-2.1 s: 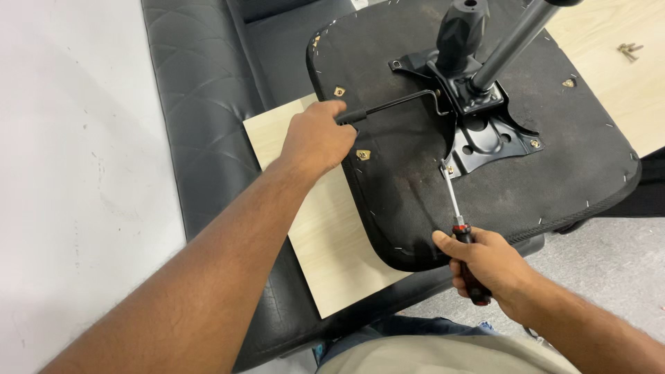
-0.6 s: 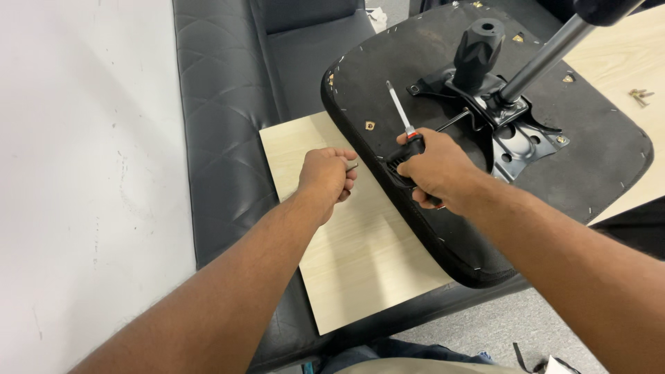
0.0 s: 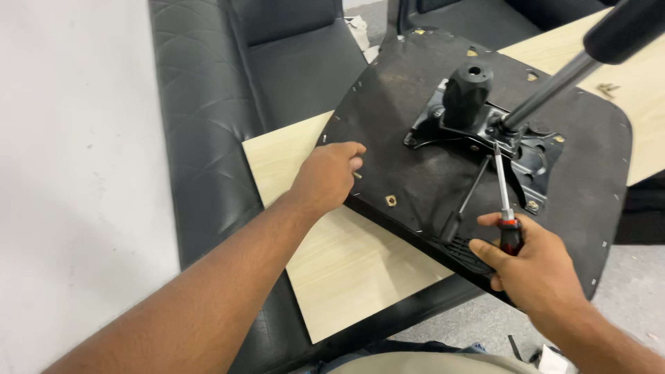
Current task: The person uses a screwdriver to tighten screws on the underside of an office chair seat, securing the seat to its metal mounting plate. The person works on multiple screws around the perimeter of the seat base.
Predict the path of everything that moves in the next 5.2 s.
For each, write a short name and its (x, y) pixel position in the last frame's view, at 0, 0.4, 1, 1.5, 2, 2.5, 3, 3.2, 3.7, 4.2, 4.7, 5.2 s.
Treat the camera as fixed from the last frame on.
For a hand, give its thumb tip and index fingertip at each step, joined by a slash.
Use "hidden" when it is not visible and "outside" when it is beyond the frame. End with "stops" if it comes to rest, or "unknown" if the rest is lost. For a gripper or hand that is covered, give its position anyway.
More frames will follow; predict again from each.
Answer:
red and black screwdriver: (508, 221) (507, 243) (613, 176) (505, 63) (451, 81) (489, 122) (516, 230) (519, 264) (522, 262) (527, 248) (533, 239) (511, 242)
black office chair with metal mounting plate: (483, 156) (474, 166) (455, 139) (473, 137) (448, 152) (443, 157) stops
small metal screw: (357, 176) (356, 190) (353, 212) (351, 231) (393, 244) (440, 259) (447, 260) (440, 265) (443, 261) (448, 265) (453, 268) hidden
left hand: (359, 158)/(363, 148) (346, 181)/(346, 158) (390, 259)/(397, 249) (351, 212)/(355, 226) (438, 242)/(434, 241) (446, 267)/(448, 262) (448, 270)/(450, 267) (439, 275)/(442, 282) (451, 267)/(449, 269) (453, 264)/(453, 266) (468, 276)/(459, 274) (468, 273)/(456, 277)
right hand: (472, 243)/(482, 228) (461, 251)/(479, 258) (568, 196)/(582, 203) (471, 81)/(478, 59) (429, 107)/(435, 82) (458, 153)/(456, 119) (488, 257)/(493, 236) (551, 304)/(524, 265) (557, 282)/(538, 255) (553, 261)/(534, 243) (512, 247)/(521, 234) (523, 239)/(535, 219)

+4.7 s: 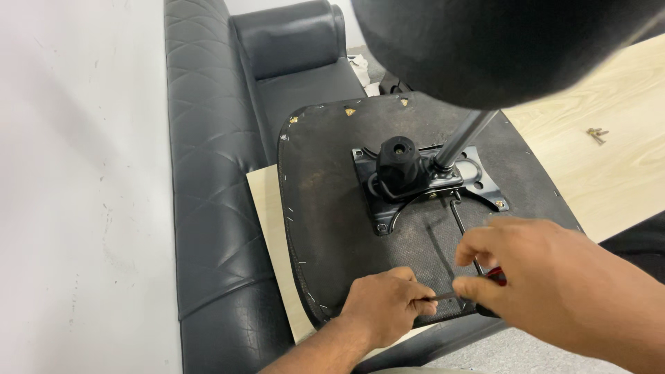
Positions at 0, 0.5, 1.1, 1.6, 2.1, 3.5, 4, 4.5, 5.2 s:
red and black screwdriver: (488, 280) (471, 281) (481, 276) (480, 270) (483, 283) (462, 286) (464, 289) (476, 287) (470, 284)
small metal screw: (425, 299) hidden hidden (421, 299) (424, 294) (412, 297) stops
left hand: (436, 308)/(432, 305) (437, 306)/(429, 308) (431, 297)/(430, 297) (431, 302)/(436, 290) (422, 295)/(434, 289) (424, 304)/(426, 303) (424, 303)/(428, 298) (433, 307)/(432, 300) (428, 301)/(430, 294)
right hand: (467, 286)/(479, 275) (480, 280)/(496, 261) (493, 282)/(489, 251) (469, 285)/(474, 250) (495, 294)/(487, 274) (479, 279)/(507, 284) (481, 288)/(499, 287) (504, 287)/(524, 291) (471, 303)/(472, 280)

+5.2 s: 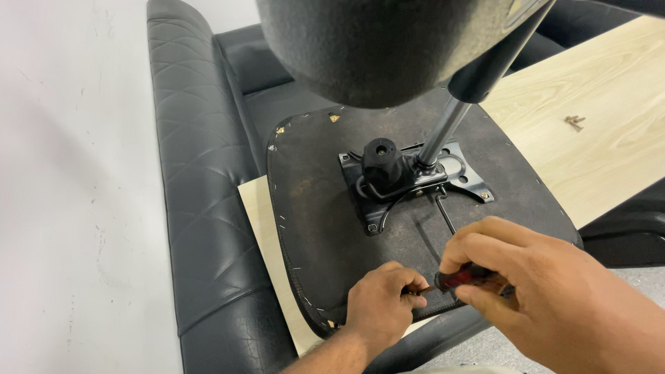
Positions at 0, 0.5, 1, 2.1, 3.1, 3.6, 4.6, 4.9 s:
left hand: (424, 298)/(425, 290) (428, 295)/(433, 296) (428, 296)/(433, 294) (425, 297)/(429, 303) (428, 296)/(434, 296) (431, 289)/(441, 295) (440, 294)/(442, 295) (441, 302)/(438, 305)
right hand: (459, 295)/(459, 273) (437, 279)/(439, 249) (449, 274)/(446, 246) (469, 278)/(453, 256) (478, 283)/(478, 259) (458, 267)/(452, 237) (495, 278)/(499, 250) (494, 290)/(499, 272)

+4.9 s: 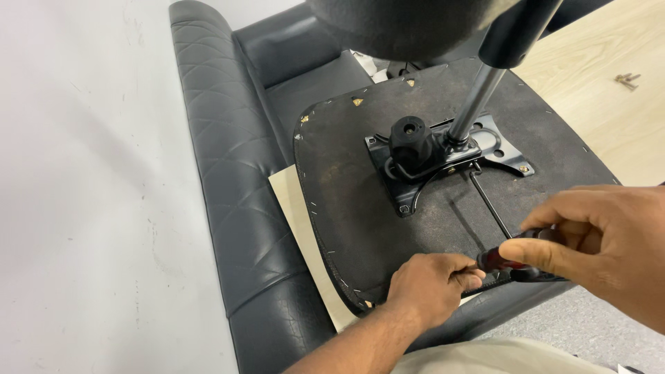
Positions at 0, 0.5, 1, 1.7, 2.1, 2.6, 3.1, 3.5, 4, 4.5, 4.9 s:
red and black screwdriver: (492, 259) (501, 252) (499, 249) (507, 242) (502, 242) (502, 247) (500, 250) (500, 251) (508, 247) (515, 251) (519, 240)
left hand: (478, 279)/(475, 283) (465, 270)/(465, 270) (471, 270)/(470, 263) (458, 268)/(465, 257) (462, 268)/(463, 257) (461, 270)/(463, 264) (466, 270)/(465, 266) (466, 271)/(466, 268) (472, 272)/(467, 280) (471, 269)/(471, 276) (474, 264)/(474, 269)
right hand: (536, 264)/(540, 246) (537, 247)/(535, 210) (522, 250)/(527, 227) (540, 238)/(520, 215) (516, 232)/(506, 206) (533, 249)/(533, 228) (533, 250)/(540, 237) (525, 250)/(544, 249) (508, 258)/(485, 218) (525, 262)/(485, 241) (520, 227)/(518, 226)

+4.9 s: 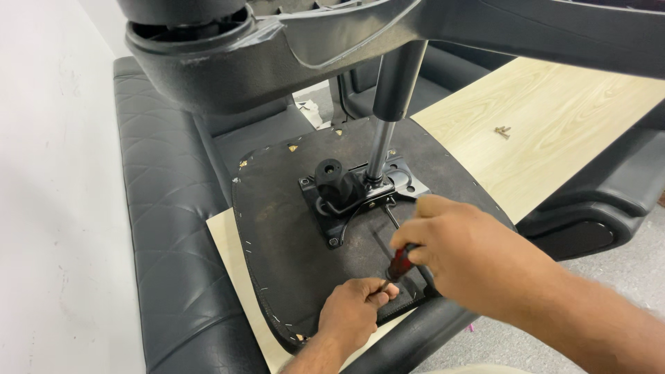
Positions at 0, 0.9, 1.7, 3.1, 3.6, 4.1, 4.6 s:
red and black screwdriver: (399, 266) (390, 266) (391, 266) (391, 268) (379, 270) (382, 274) (390, 271)
left hand: (390, 292)/(393, 296) (403, 282)/(395, 272) (408, 290)/(400, 281) (368, 297)/(370, 301) (375, 298)/(373, 294) (372, 295)/(370, 294) (377, 297)/(375, 293)
right hand: (397, 255)/(400, 253) (400, 247)/(399, 233) (399, 243)/(384, 240) (411, 262)/(405, 246) (381, 252)/(413, 247) (390, 273)/(401, 260) (401, 254)/(418, 258)

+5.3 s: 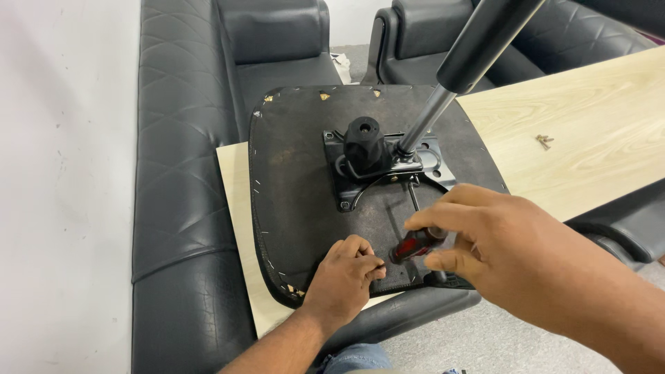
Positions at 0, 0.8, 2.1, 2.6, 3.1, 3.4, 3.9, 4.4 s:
left hand: (387, 273)/(381, 272) (384, 272)/(380, 268) (375, 264)/(369, 263) (374, 267)/(369, 263) (374, 266)/(378, 260) (379, 266)/(380, 262) (377, 263)/(375, 261) (374, 268)/(377, 264)
right hand: (382, 244)/(388, 221) (432, 249)/(436, 224) (423, 259)/(406, 235) (428, 253)/(412, 239) (441, 258)/(429, 242) (429, 273)/(438, 258) (446, 261)/(399, 246) (398, 258)/(403, 256)

